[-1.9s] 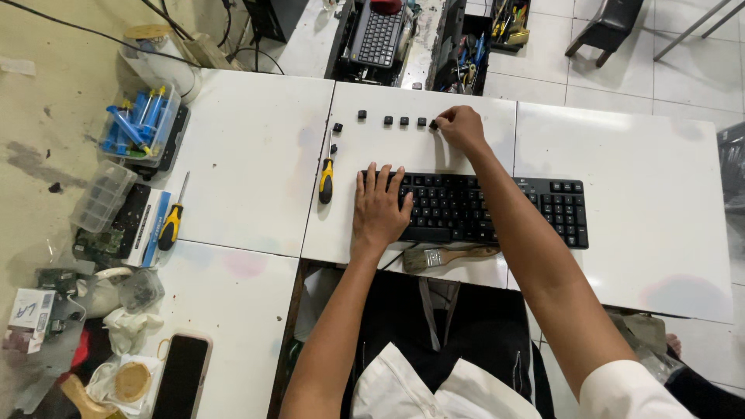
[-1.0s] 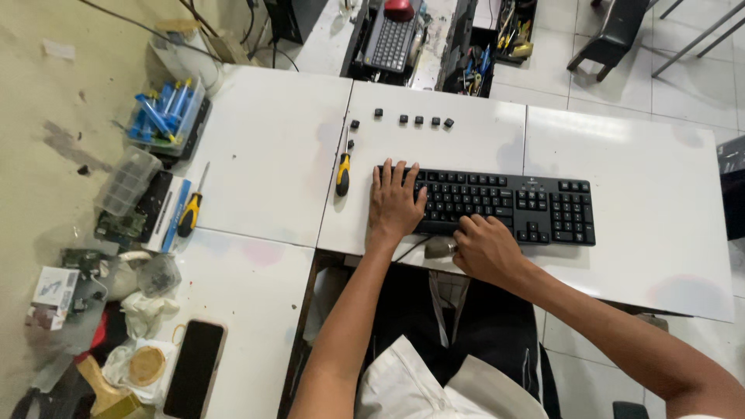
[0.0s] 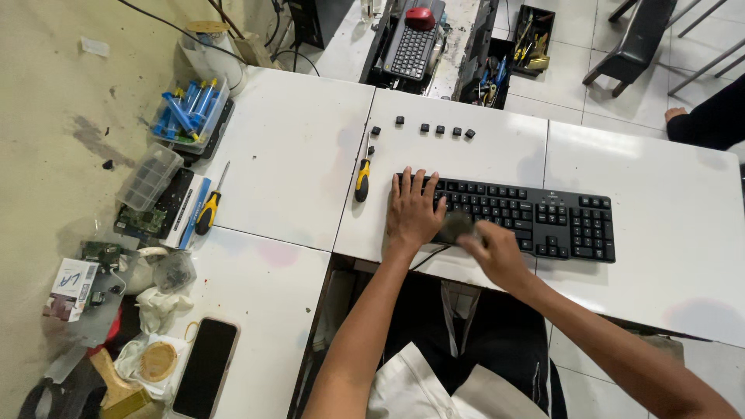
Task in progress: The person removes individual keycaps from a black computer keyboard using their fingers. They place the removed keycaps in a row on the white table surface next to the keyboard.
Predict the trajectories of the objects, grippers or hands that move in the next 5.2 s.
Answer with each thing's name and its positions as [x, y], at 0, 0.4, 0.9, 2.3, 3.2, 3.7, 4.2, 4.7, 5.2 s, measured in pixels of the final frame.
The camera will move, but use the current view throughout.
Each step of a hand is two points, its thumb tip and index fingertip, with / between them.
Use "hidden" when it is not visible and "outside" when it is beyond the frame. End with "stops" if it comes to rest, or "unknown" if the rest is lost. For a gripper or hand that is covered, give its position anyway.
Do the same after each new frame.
wooden-handled paintbrush: [475, 239] [330, 199] stops
black keycap: hidden hidden hidden [465, 198] [487, 159] [489, 147] [487, 138] stops
black keycap: hidden hidden hidden hidden hidden hidden hidden [478, 198] [495, 176]
right hand: [457, 238]/[475, 248] [326, 175]/[334, 199] [399, 155]/[393, 163] [457, 204]/[463, 200] [490, 158]/[490, 144] [487, 154]/[486, 142] [475, 173]/[477, 152] [475, 203]/[474, 196] [495, 181]/[498, 176]

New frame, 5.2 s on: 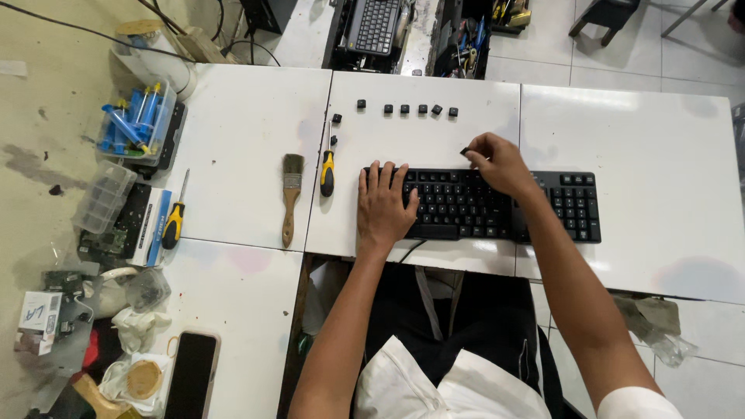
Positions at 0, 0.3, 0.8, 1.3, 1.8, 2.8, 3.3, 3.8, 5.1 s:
black keycap: [466, 151] [472, 151] [473, 151] [468, 122] [467, 115] stops
black keycap: hidden hidden hidden hidden hidden [467, 174] [490, 145] [493, 144] [479, 113]
right hand: [466, 157]/[469, 150] [473, 152]/[473, 147] [483, 161]/[478, 143] [475, 139]/[469, 123] [480, 138]/[471, 119] [460, 174]/[463, 170] [489, 146]/[490, 141] [499, 152]/[497, 134] [478, 117]/[479, 108]

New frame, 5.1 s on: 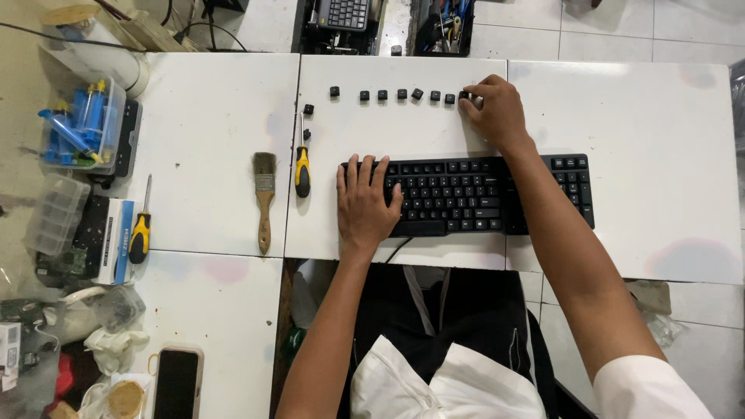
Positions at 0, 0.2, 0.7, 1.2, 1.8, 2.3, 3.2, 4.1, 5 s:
black keycap: hidden hidden hidden hidden hidden [470, 177] [487, 129] [493, 94] [491, 96]
left hand: [397, 186]/[386, 157] [396, 186]/[386, 158] [397, 186]/[387, 158] [397, 186]/[386, 158] [401, 187]/[392, 159] [409, 192]/[400, 165] [427, 199]/[430, 171] stops
right hand: [462, 100]/[463, 89] [462, 102]/[463, 88] [465, 107]/[465, 80] [463, 108]/[460, 96] [455, 179]/[452, 161] [462, 183]/[466, 179] [490, 135]/[491, 122] [496, 126]/[496, 101] [491, 105]/[487, 93]

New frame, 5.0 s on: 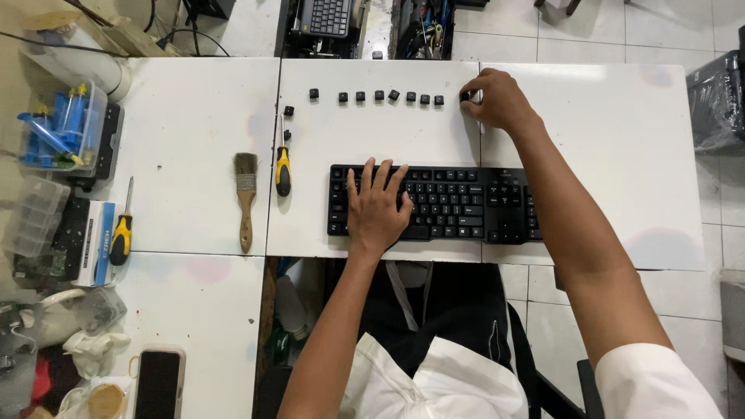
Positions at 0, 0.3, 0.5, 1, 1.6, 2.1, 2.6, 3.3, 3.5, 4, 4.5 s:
black keycap: hidden hidden hidden [453, 173] [473, 147] [474, 141] [478, 103] stops
right hand: [464, 105]/[460, 94] [462, 106]/[461, 94] [460, 109]/[461, 85] [450, 182]/[446, 172] [472, 149]/[476, 144] [478, 146]/[478, 130] [476, 111]/[474, 99] [476, 108]/[475, 92] [475, 106]/[475, 94] [473, 126]/[475, 103] [468, 186]/[467, 177]

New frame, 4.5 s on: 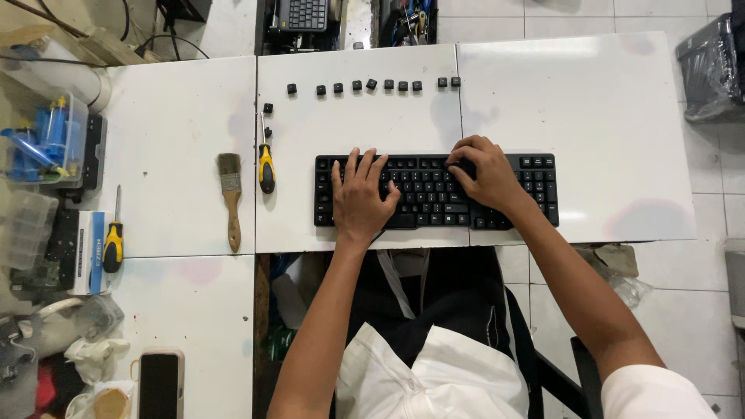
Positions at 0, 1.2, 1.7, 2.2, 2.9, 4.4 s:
black keycap: [452, 162] [474, 99] [468, 83] stops
black keycap: hidden hidden hidden hidden [459, 162] [483, 83]
right hand: [451, 170]/[449, 162] [473, 107]/[473, 96] [468, 90]/[467, 78] [464, 98]/[470, 69] [455, 171]/[456, 164] [485, 92]/[488, 81]

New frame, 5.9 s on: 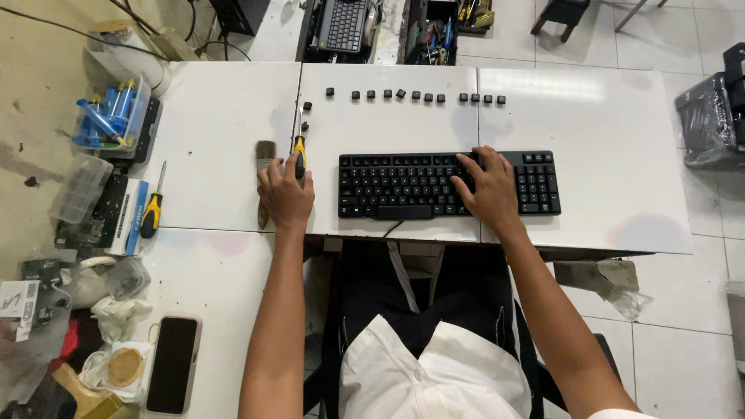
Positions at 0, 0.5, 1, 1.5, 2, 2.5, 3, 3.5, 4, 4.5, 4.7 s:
wooden-handled paintbrush: [264, 177] [252, 186] [239, 184] stops
yellow and black screwdriver: [299, 152] [276, 174] [253, 180] stops
black keycap: [305, 126] [305, 126] [305, 126] [305, 126] [305, 126] [305, 126] [309, 126] [305, 98] stops
left hand: [308, 175]/[296, 155] [272, 197]/[263, 183] [255, 201]/[239, 190] [293, 128]/[295, 105] [310, 113]/[311, 106] [295, 123]/[311, 115] [309, 135]/[311, 122] [303, 106]/[306, 95] [321, 121]/[320, 104] [346, 182]/[349, 170] [346, 185]/[352, 167]

